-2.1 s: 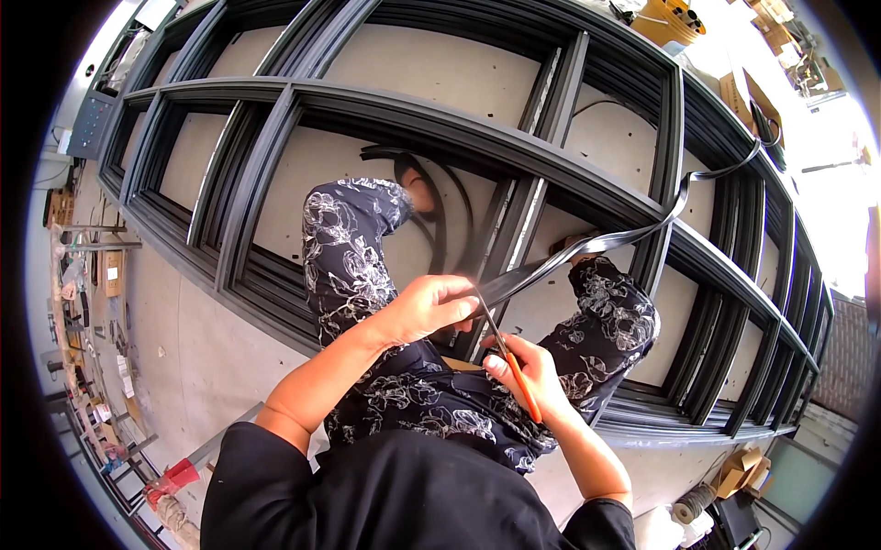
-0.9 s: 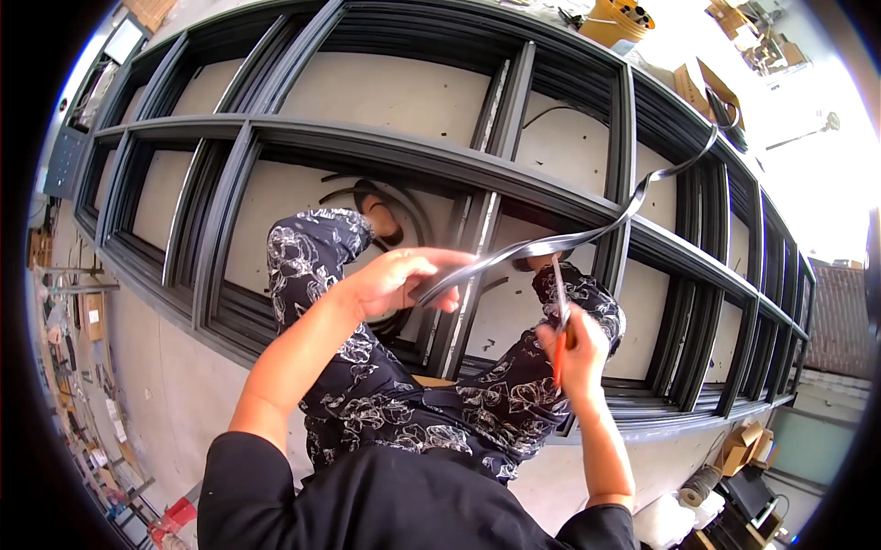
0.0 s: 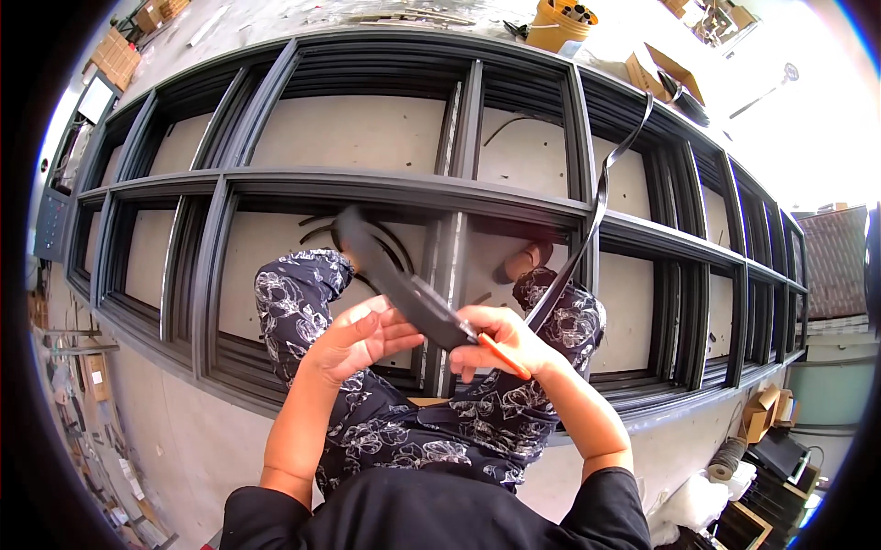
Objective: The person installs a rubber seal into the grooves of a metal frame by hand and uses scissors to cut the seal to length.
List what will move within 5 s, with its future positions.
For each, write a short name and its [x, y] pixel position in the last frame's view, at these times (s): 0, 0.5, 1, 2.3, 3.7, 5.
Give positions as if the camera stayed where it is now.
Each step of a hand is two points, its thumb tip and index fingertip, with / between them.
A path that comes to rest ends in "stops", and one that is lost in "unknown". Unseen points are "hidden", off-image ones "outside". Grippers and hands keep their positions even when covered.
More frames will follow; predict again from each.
orange-handled scissors: [479, 340] [454, 353] [526, 282] [649, 332] [556, 234] [601, 225]
long black rubber seal strip: [553, 293] [549, 293] [464, 260] [498, 300] [409, 209] [487, 226]
left hand: [374, 315]/[412, 288] [344, 355]/[347, 297] [241, 291]/[249, 281] [274, 195]/[279, 203] [256, 173]/[262, 187] [219, 190]/[223, 201]
right hand: [453, 361]/[442, 340] [435, 378]/[422, 356] [488, 279]/[514, 244] [638, 352]/[645, 332] [559, 251]/[559, 222] [597, 235]/[604, 221]

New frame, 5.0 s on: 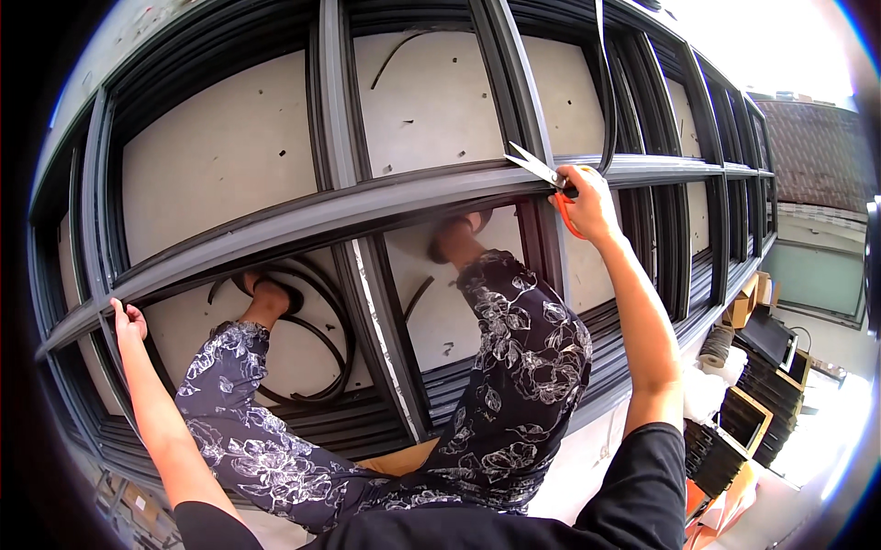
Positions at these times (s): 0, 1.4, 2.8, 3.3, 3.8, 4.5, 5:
orange-handled scissors: [559, 183] [557, 182] [514, 422] [480, 464] [426, 476] [438, 470] [436, 470]
long black rubber seal strip: [399, 217] [400, 217] [562, 369] [440, 381] [427, 384] [471, 308] [468, 269]
left hand: [114, 295]/[124, 301] [113, 294]/[122, 301] [498, 461]/[506, 426] [372, 463]/[376, 456] [371, 478]/[375, 470] [382, 436]/[403, 425] [387, 423]/[397, 419]
right hand: [555, 198]/[563, 177] [554, 195]/[563, 177] [515, 450]/[508, 418] [473, 485]/[470, 462] [412, 497]/[405, 467] [429, 491]/[435, 469] [432, 492]/[448, 466]

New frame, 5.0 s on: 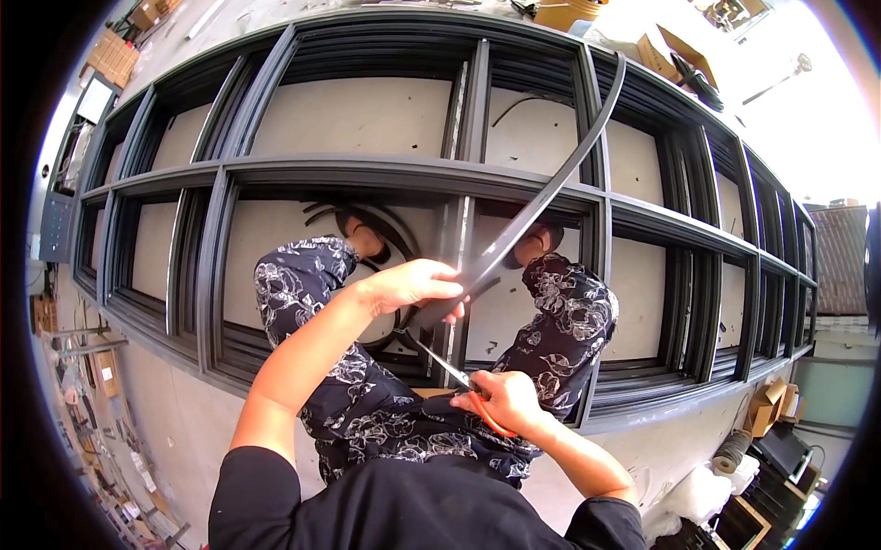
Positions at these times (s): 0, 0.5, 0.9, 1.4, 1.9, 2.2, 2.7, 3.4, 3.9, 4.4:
orange-handled scissors: [468, 382] [602, 339] [611, 374] [586, 393] [579, 396] [576, 397] [574, 402] [580, 399] stops
long black rubber seal strip: [551, 190] [588, 233] [614, 268] [604, 293] [604, 289] [606, 264] [600, 254] [595, 222] [601, 208] [602, 208]
left hand: [462, 291]/[465, 302] [572, 356]/[580, 364] [617, 287]/[612, 287] [609, 304]/[583, 292] [613, 253]/[592, 240] [608, 237]/[591, 227] [606, 205]/[599, 183] [596, 222]/[590, 222] stops
right hand: [455, 402]/[478, 385] [590, 333]/[587, 325] [594, 386]/[605, 375] [577, 398]/[589, 392] [574, 402]/[585, 398] [569, 405]/[582, 399] [566, 409]/[581, 401] [571, 407]/[585, 402] stops

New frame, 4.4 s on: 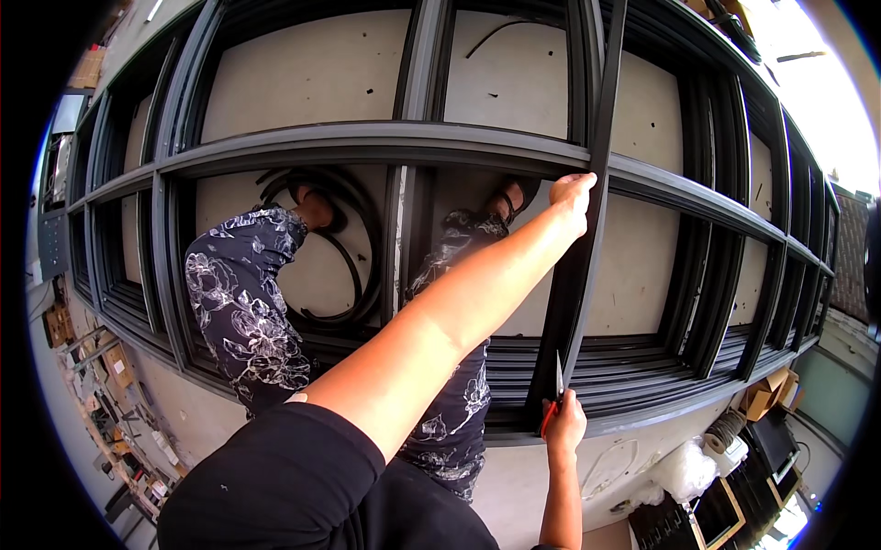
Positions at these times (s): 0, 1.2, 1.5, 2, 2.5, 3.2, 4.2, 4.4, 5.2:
orange-handled scissors: [557, 395] [600, 393] [584, 394] [411, 424] [388, 428] [385, 424] [495, 408] [586, 414] [538, 452]
long black rubber seal strip: [600, 162] [551, 73] [318, 105] [398, 303] [409, 306] [450, 287] [476, 225] [561, 337] [580, 292]
left hand: [594, 174]/[587, 177] [535, 28]/[565, 39] [266, 166]/[298, 164] [303, 373]/[309, 370] [322, 383]/[326, 380] [332, 383]/[335, 380] [400, 315]/[422, 303] [473, 458]/[504, 443] [581, 227]/[592, 273]
right hand: [547, 402]/[563, 401] [585, 388]/[605, 387] [547, 407]/[563, 370] [395, 449]/[404, 424] [368, 451]/[377, 418] [362, 443]/[378, 419] [479, 422]/[476, 416] [577, 416]/[562, 398] [522, 483]/[508, 443]

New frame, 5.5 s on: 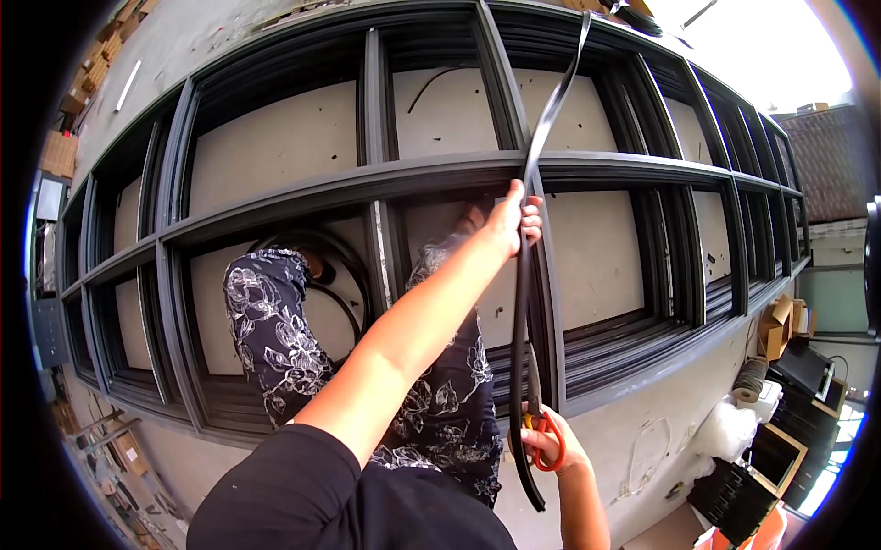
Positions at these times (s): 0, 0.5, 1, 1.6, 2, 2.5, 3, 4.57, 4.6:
orange-handled scissors: [535, 408] [548, 394] [551, 404] [538, 384] [570, 361] [558, 341] [558, 340] [565, 348] [565, 348]
long black rubber seal strip: [524, 241] [522, 224] [522, 241] [515, 226] [541, 204] [541, 248] [540, 251] [545, 186] [547, 184]
left hand: [512, 181]/[541, 203] [516, 201]/[526, 216] [536, 213]/[547, 218] [497, 165]/[533, 182] [545, 171]/[530, 170] [533, 151]/[520, 154] [527, 158]/[513, 163] [544, 170]/[539, 175] [543, 171]/[538, 176]
right hand: [520, 432]/[515, 414] [523, 419]/[528, 404] [535, 400]/[546, 388] [512, 405]/[528, 377] [555, 368]/[571, 353] [542, 349]/[558, 335] [548, 352]/[560, 340] [562, 357]/[571, 346] [562, 357]/[571, 346]

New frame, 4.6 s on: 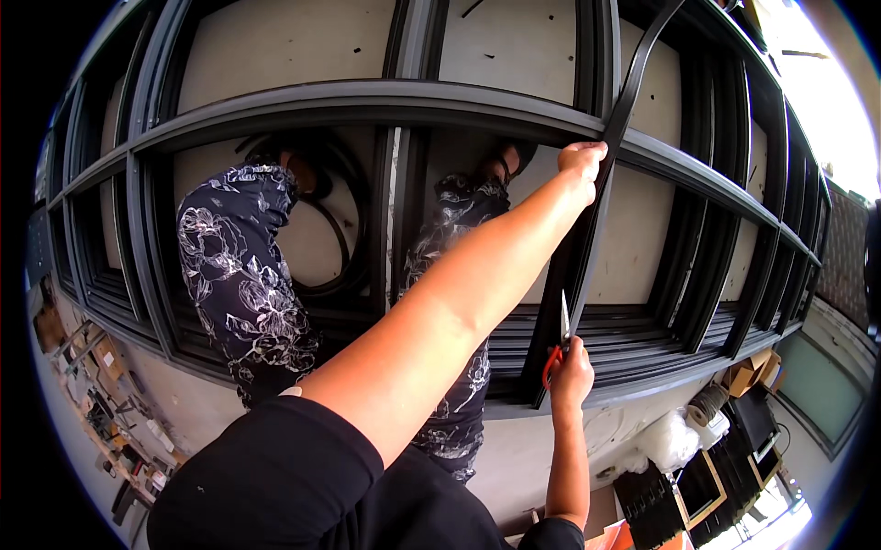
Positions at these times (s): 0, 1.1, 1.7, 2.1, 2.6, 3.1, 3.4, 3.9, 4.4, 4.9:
orange-handled scissors: [564, 342] [622, 357] [394, 398] [400, 404] [401, 396] [397, 393] [409, 393] [414, 393] [452, 393] [516, 362]
long black rubber seal strip: [607, 158] outside [398, 271] [374, 241] [366, 240] [359, 219] [355, 202] [396, 183] [408, 143] [546, 311]
left hand: [609, 142]/[601, 145] outside [311, 362]/[318, 352] [326, 366]/[329, 353] [318, 368]/[336, 369] [315, 363]/[335, 361] [322, 360]/[341, 357] [315, 319]/[335, 301] [375, 221]/[397, 228] [476, 428]/[445, 461]
right hand: [558, 350]/[571, 343] [592, 350]/[615, 334] [382, 431]/[387, 396] [385, 431]/[390, 396] [391, 428]/[397, 391] [384, 426]/[400, 393] [392, 424]/[409, 391] [397, 420]/[416, 388] [436, 412]/[453, 388] [543, 334]/[496, 319]

